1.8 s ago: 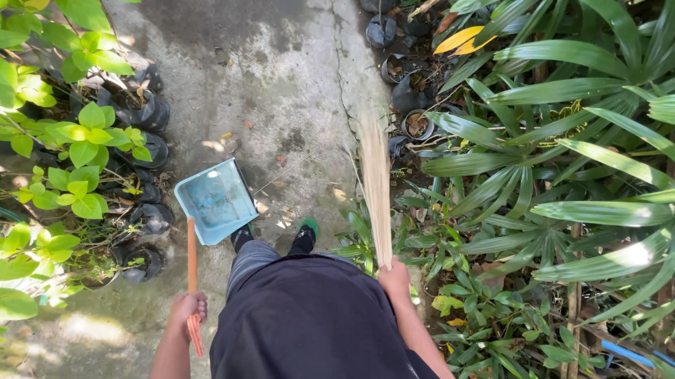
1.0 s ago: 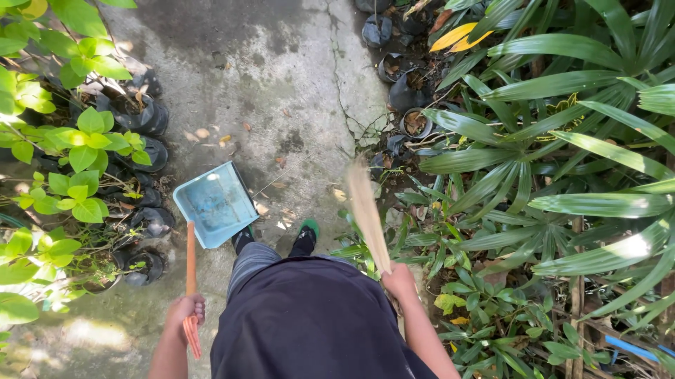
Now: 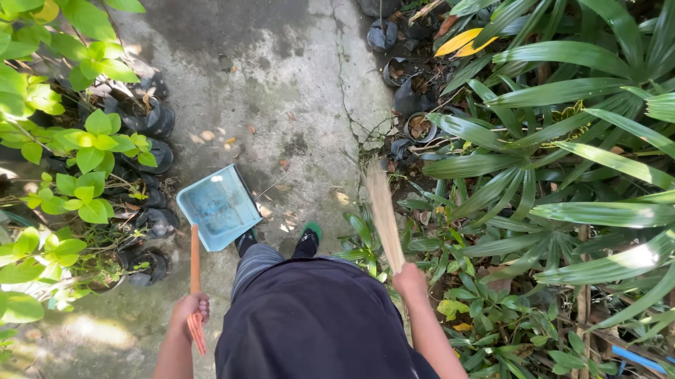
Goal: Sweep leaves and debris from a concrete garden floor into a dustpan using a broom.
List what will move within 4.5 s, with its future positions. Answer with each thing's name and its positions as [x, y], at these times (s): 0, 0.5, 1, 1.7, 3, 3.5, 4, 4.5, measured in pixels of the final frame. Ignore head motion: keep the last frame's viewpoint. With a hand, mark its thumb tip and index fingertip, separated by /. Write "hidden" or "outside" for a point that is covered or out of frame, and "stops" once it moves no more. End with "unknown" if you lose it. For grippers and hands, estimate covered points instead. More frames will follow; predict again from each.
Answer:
light blue dustpan with orange handle: [217, 211] [222, 195] [208, 174] [232, 98] [153, 137] [126, 116] [92, 129] [77, 165]
tan stick broom: [387, 226] [389, 211] [364, 169] [335, 157] [292, 123] [199, 28] [196, 99] [240, 112]
left hand: [207, 296]/[204, 298] [208, 276]/[208, 278] [182, 258]/[174, 264] [191, 177]/[189, 180] [156, 208]/[149, 214] [138, 202]/[144, 201] [109, 225]/[116, 221] [108, 248]/[110, 249]
right hand: [396, 275]/[403, 270] [397, 262]/[398, 255] [368, 230]/[379, 224] [337, 206]/[345, 203] [301, 158]/[312, 156] [247, 70]/[255, 63] [243, 117]/[247, 113] [271, 132]/[273, 127]

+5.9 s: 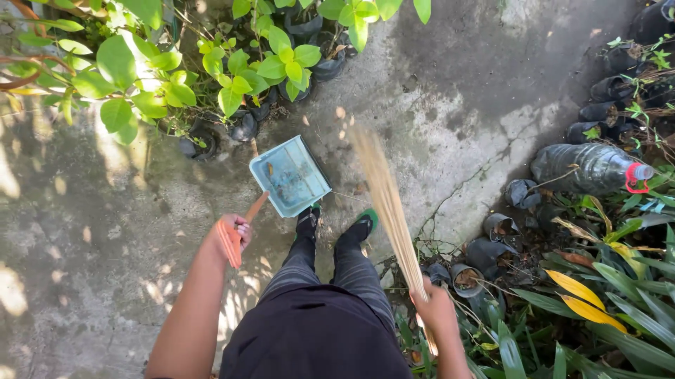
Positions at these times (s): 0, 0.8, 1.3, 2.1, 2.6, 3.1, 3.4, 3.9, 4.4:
light blue dustpan with orange handle: [288, 179] [274, 175] [276, 179] [267, 184] [267, 181] [261, 182] [256, 186] [236, 185] [250, 172]
tan stick broom: [394, 226] [410, 178] [365, 207] [346, 224] [380, 212] [353, 210] [356, 177] [325, 224] [424, 208]
small dry brown leaf: [271, 169] [254, 160] [255, 166] [248, 173] [244, 168] [236, 171] [229, 182] [205, 180] [219, 165]
left hand: [247, 220]/[243, 223] [234, 209]/[231, 214] [238, 219]/[235, 222] [231, 213]/[231, 217] [219, 225]/[220, 226] [212, 229]/[212, 230] [203, 244]/[203, 248] [195, 242]/[192, 246] [173, 260]/[181, 265]
right hand: [411, 292]/[419, 284] [420, 234]/[432, 231] [410, 279]/[421, 260] [399, 296]/[404, 275] [404, 277]/[414, 265] [399, 291]/[408, 269] [383, 240]/[390, 225] [383, 299]/[393, 277] [445, 276]/[455, 266]

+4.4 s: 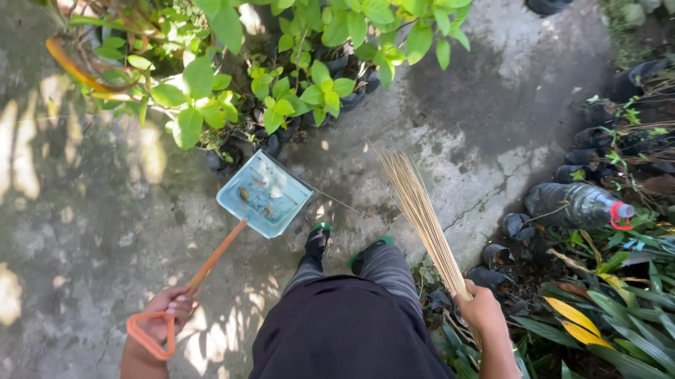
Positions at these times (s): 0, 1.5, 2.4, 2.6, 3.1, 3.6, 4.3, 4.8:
light blue dustpan with orange handle: [263, 198] [349, 123] [341, 116] [337, 116] [337, 111] [324, 116] [324, 123] [332, 134]
tan stick broom: [430, 232] [455, 121] [445, 117] [430, 140] [451, 106] [421, 139] [418, 153] [440, 127]
small dry brown leaf: [244, 194] [330, 118] [322, 107] [318, 107] [317, 106] [306, 114] [305, 119] [313, 133]
left hand: [187, 288]/[196, 292] [337, 172]/[333, 178] [321, 142]/[323, 150] [319, 146]/[317, 151] [315, 153]/[313, 157] [309, 152]/[308, 155] [308, 157]/[307, 161] [313, 166]/[313, 168]
right hand: [454, 294]/[461, 285] [489, 184]/[494, 176] [469, 171]/[473, 165] [466, 187]/[466, 183] [486, 158]/[492, 150] [487, 178]/[489, 168] [498, 180]/[494, 171] [483, 166]/[485, 155]

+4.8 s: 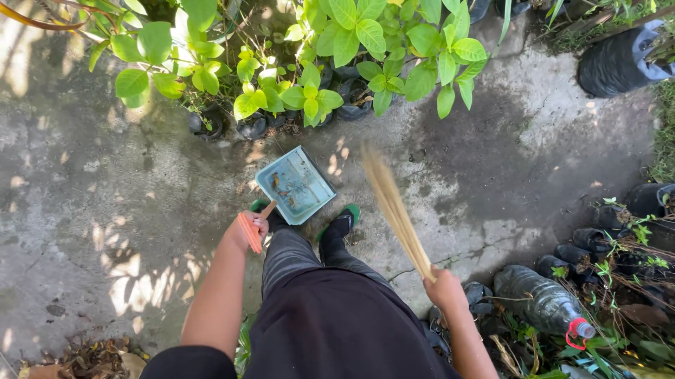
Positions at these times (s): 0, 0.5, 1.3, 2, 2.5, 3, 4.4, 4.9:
light blue dustpan with orange handle: [294, 187] [299, 183] [296, 175] [256, 164] [255, 191] [254, 184] [271, 200] [272, 186]
tan stick broom: [400, 221] [412, 229] [439, 212] [367, 192] [380, 233] [452, 204] [452, 257] [458, 252]
small dry brown leaf: [275, 181] [279, 175] [278, 168] [236, 165] [235, 188] [234, 182] [252, 197] [253, 183]
left hand: [264, 214]/[263, 216] [259, 217]/[257, 222] [250, 230]/[249, 234] [205, 245]/[212, 247] [214, 246]/[215, 251] [205, 240]/[205, 245] [226, 239]/[223, 244] [235, 228]/[231, 233]
right hand: [425, 279]/[433, 267] [456, 296]/[463, 282] [457, 282]/[465, 273] [400, 266]/[405, 260] [421, 291]/[427, 302] [441, 283]/[455, 282] [444, 318]/[437, 322] [452, 306]/[444, 312]

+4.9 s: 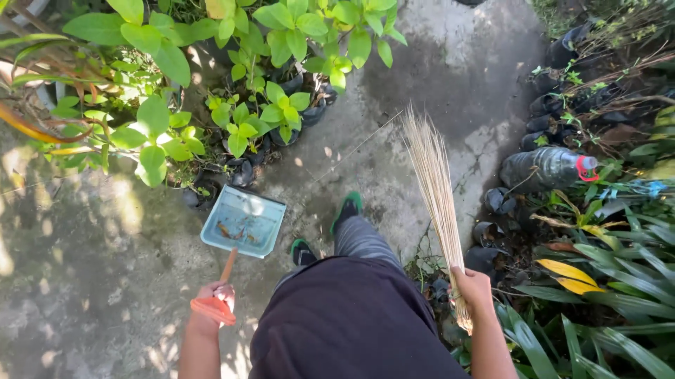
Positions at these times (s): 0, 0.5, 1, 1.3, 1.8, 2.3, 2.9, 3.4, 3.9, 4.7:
light blue dustpan with orange handle: [243, 224] [264, 229] [256, 210] [260, 191] [263, 181] [275, 201] [276, 213] [266, 218] [257, 219] [253, 227]
tan stick broom: [439, 211] [376, 200] [404, 176] [408, 196] [429, 165] [372, 214] [405, 205] [364, 213] [353, 227] [338, 220]
small dry brown leaf: [224, 231] [246, 234] [237, 215] [241, 193] [245, 180] [257, 200] [258, 209] [247, 216] [241, 218] [237, 232]
left hand: [226, 278]/[222, 284] [245, 286]/[246, 292] [233, 272]/[235, 277] [226, 261]/[231, 264] [224, 259]/[231, 261] [242, 234]/[242, 236] [226, 268]/[231, 273] [227, 267]/[230, 270] [228, 264]/[229, 267] [229, 282]/[235, 283]
right hand: [452, 265]/[449, 273] [390, 229]/[397, 229] [432, 227]/[438, 222] [423, 240]/[430, 240] [449, 213]/[456, 210] [413, 253]/[418, 248] [431, 251]/[439, 249] [422, 260]/[427, 244] [401, 254]/[401, 240] [402, 249]/[400, 233]

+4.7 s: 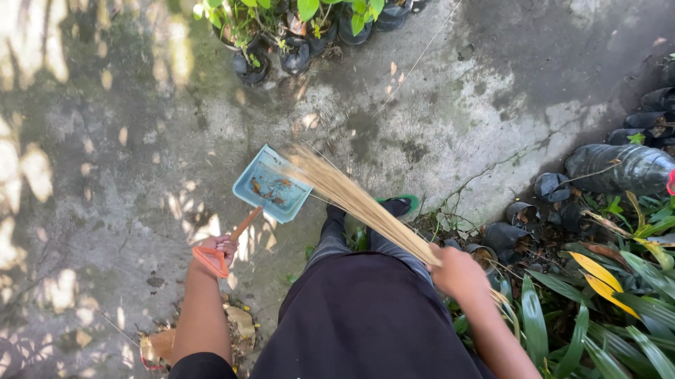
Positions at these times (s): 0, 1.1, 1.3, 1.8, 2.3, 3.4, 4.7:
light blue dustpan with orange handle: [273, 186] [275, 206] [277, 201] [272, 194] [263, 192] [322, 131] [380, 81]
tan stick broom: [369, 211] [398, 199] [374, 222] [391, 194] [360, 211] [461, 148] [486, 103]
small dry brown leaf: [256, 186] [255, 205] [259, 198] [252, 192] [245, 190] [302, 127] [363, 75]
left hand: [232, 234]/[238, 237] [234, 252]/[239, 259] [242, 250]/[244, 252] [227, 249]/[235, 254] [220, 249]/[229, 254] [271, 201]/[269, 205] [339, 112]/[343, 119]
right hand: [429, 267]/[432, 248] [434, 251]/[440, 244] [425, 259]/[428, 248] [432, 248]/[439, 242] [429, 264]/[433, 246] [473, 223]/[470, 227] [518, 150]/[518, 148]

